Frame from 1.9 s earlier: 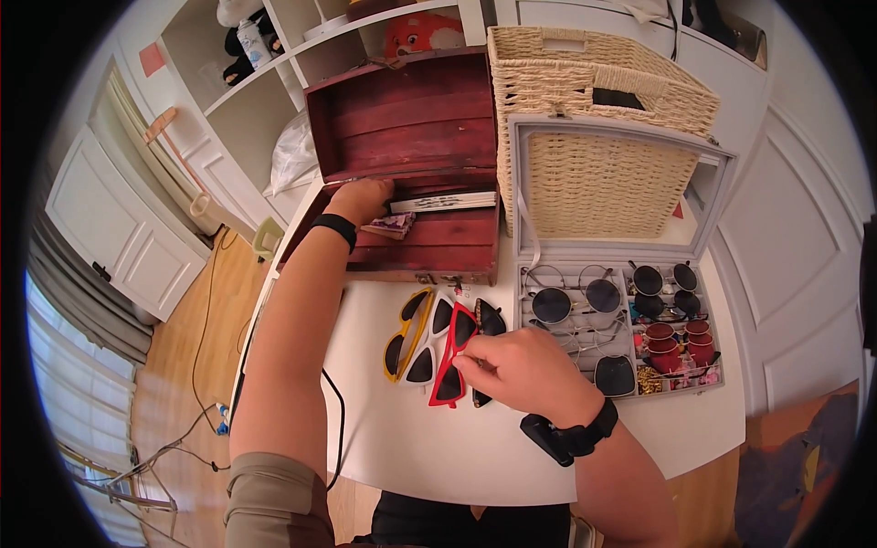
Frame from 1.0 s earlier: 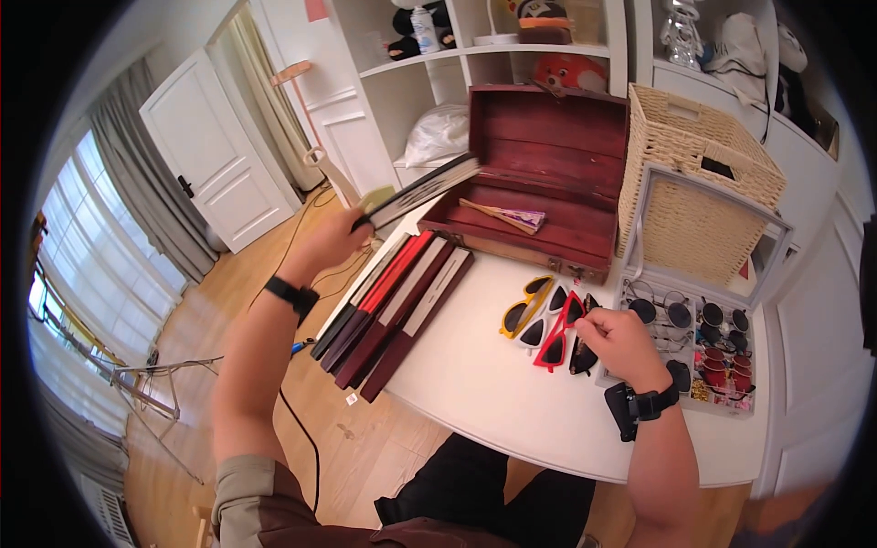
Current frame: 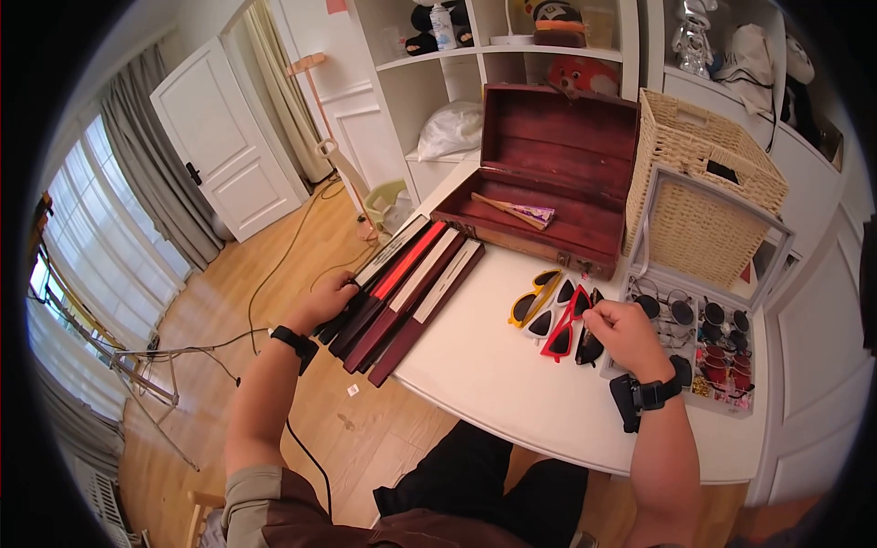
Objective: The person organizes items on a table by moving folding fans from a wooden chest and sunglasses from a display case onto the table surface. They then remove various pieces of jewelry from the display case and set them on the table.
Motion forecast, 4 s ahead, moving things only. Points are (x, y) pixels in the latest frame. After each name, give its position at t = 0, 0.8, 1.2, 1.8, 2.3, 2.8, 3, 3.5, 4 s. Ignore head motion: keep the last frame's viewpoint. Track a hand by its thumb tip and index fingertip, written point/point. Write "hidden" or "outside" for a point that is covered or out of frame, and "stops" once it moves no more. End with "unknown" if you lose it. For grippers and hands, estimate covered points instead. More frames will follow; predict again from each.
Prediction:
purple floral folding fan: (519, 212) (519, 212) (519, 212) (519, 212) (519, 212) (524, 219) (529, 206) (486, 175) (401, 250)
left hand: (356, 288)/(356, 283) (374, 282)/(368, 264) (372, 286)/(366, 272) (405, 238)/(401, 227) (499, 208)/(505, 197) (502, 211)/(507, 204) (509, 209)/(511, 202) (465, 190)/(466, 178) (391, 258)/(392, 253)

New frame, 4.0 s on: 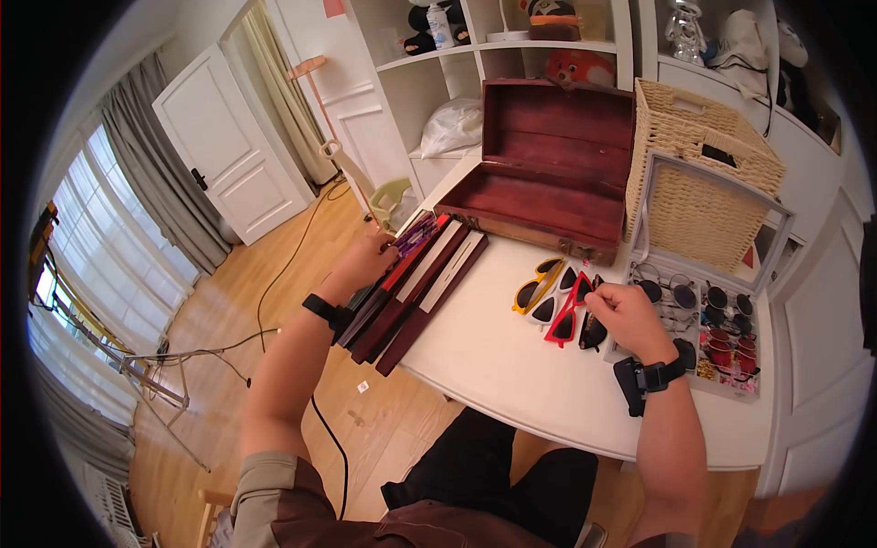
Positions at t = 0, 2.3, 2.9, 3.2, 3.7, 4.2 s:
left hand: (396, 251)/(397, 246) outside (485, 353)/(492, 320) (490, 352)/(491, 326) (489, 352)/(489, 336) (485, 353)/(488, 338)
right hand: (588, 301)/(594, 307) (590, 301)/(593, 310) (588, 297)/(596, 307) (599, 290)/(603, 299) (602, 308)/(594, 305) (600, 318)/(595, 316)

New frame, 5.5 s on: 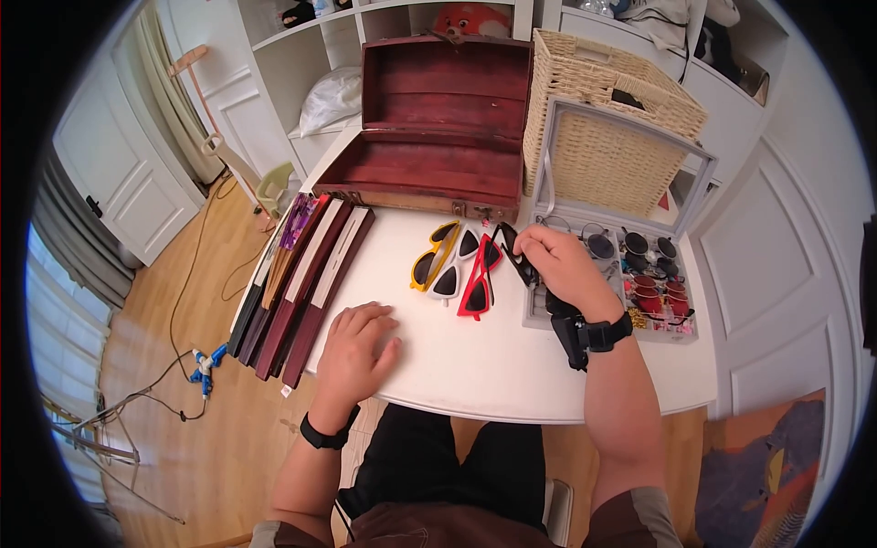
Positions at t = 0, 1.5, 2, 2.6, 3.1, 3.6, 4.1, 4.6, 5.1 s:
black cat-eye sunglasses: (515, 255) (457, 345) (435, 344) (429, 328) (430, 317) (430, 309) (429, 309) (438, 314) (444, 324)
left hand: (395, 343)/(390, 327) (404, 339)/(412, 326) (377, 331)/(381, 321) (376, 331)/(372, 322) (378, 328)/(373, 318) (380, 328)/(375, 318) (374, 320)/(369, 304) (382, 325)/(384, 306) (393, 332)/(404, 318)
right hand: (524, 244)/(522, 255) (475, 325)/(460, 336) (479, 330)/(476, 331) (487, 313)/(489, 304) (499, 303)/(485, 298) (492, 297)/(486, 292) (477, 281)/(474, 273) (486, 267)/(475, 265) (465, 306)/(461, 296)

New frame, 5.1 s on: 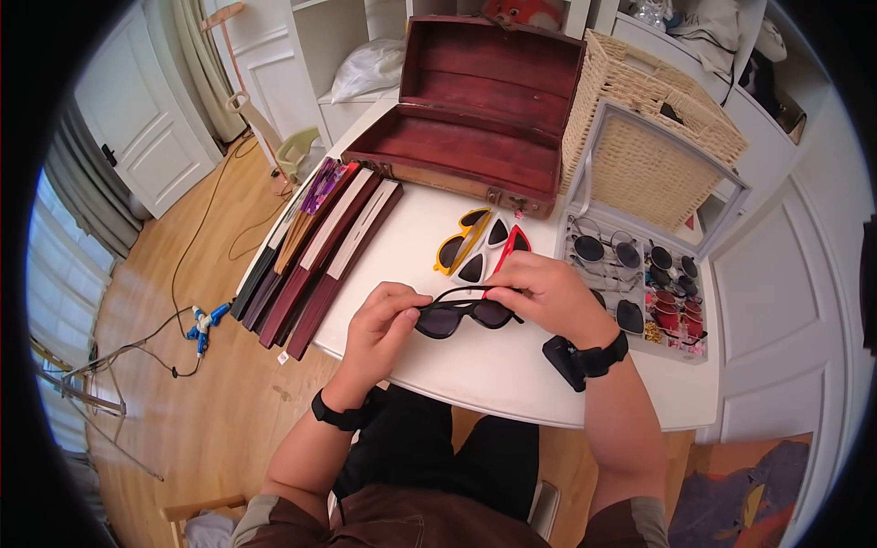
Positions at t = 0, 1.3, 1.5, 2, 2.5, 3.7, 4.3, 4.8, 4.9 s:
black cat-eye sunglasses: (466, 312) (534, 243) (534, 238) (528, 241) (524, 243) (533, 270) stops
left hand: (414, 314)/(427, 300) (421, 320)/(425, 312) (424, 325)/(428, 321) (427, 331)/(431, 327) (426, 336)/(427, 333) outside/(89, 461) (86, 327)/outside (103, 430)/(99, 185) (97, 436)/(72, 245)
right hand: (494, 297)/(490, 286) (543, 265)/(556, 263) (551, 260)/(554, 260) (531, 264)/(534, 268) (522, 277)/(527, 283) unknown

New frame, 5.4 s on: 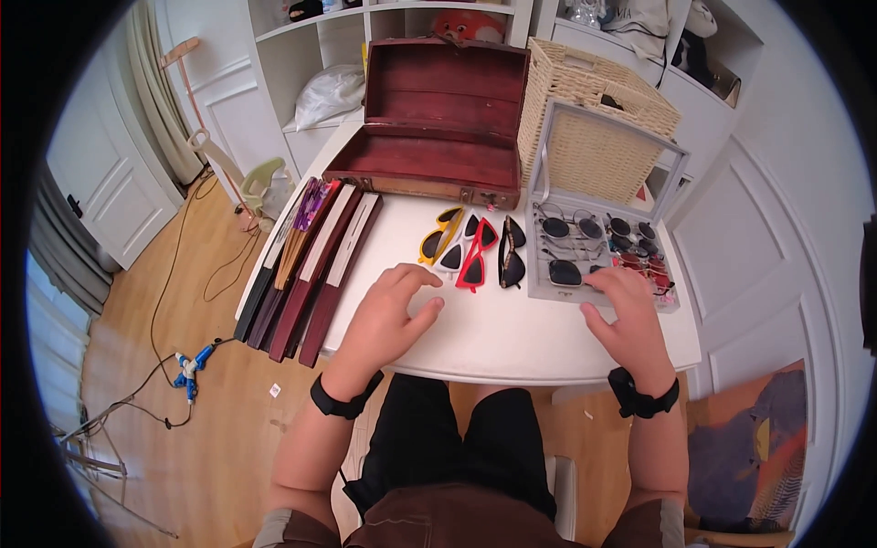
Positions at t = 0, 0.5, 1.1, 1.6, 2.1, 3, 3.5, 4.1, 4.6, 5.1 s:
square metal-frame sunglasses: (582, 274) (582, 274) (582, 274) (582, 274) (582, 274) (586, 277) (577, 276) (521, 322) (510, 322) (512, 320)
left hand: (436, 303)/(433, 287) (470, 217)/(463, 211) (473, 193)/(477, 202) (476, 208)/(476, 218) (465, 199)/(469, 211) (450, 188)/(458, 199) (453, 187)/(462, 197) (453, 191)/(461, 201) (458, 257)/(452, 261) (294, 385)/(299, 391)
right hand: (586, 309)/(590, 282) (514, 257)/(515, 250) (502, 267)/(509, 258) (507, 254)/(516, 252) (506, 255)/(509, 247) (587, 287)/(587, 281) (577, 287)/(578, 283) (524, 331)/(528, 330) (517, 337)/(515, 320) (546, 353)/(557, 311)

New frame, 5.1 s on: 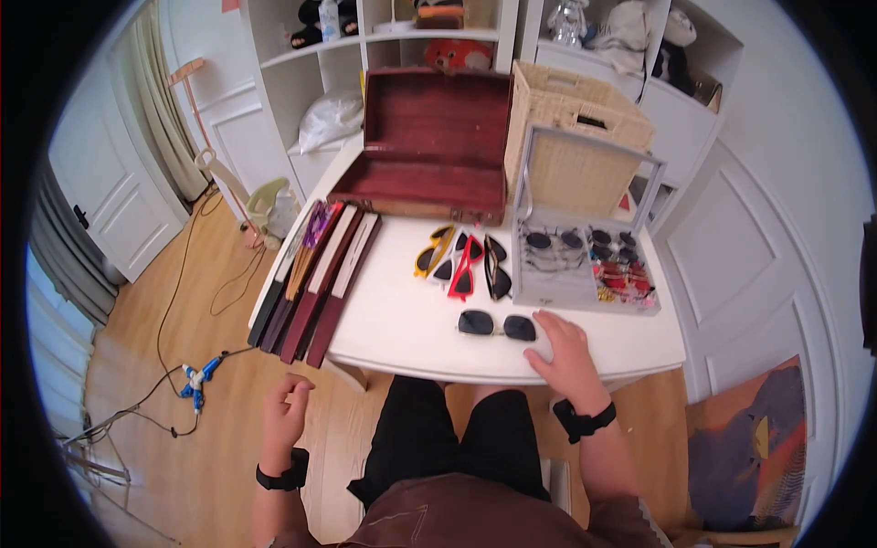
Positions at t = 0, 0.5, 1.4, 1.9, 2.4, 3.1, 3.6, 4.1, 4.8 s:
square metal-frame sunglasses: (497, 325) (487, 327) (450, 333) stops
clear wire-frame eyeglasses: (555, 260) (555, 260) (555, 260) (555, 260) (550, 264) (555, 278) (511, 332) (497, 329) (481, 334)
left hand: (303, 384)/(308, 390) (421, 373)/(419, 371) (444, 338)/(443, 323) (437, 330)/(434, 322) (433, 326)/(432, 324) (432, 326)/(430, 326) (436, 330)/(434, 326) (436, 330)/(434, 327) (438, 337)/(438, 327)
right hand: (530, 354)/(538, 316) (521, 368)/(523, 342) (473, 373)/(469, 346) (567, 276)/(564, 259) (563, 270)/(562, 262) (570, 288)/(573, 284) (522, 339)/(531, 338) (508, 345)/(518, 332) (488, 379)/(491, 337)

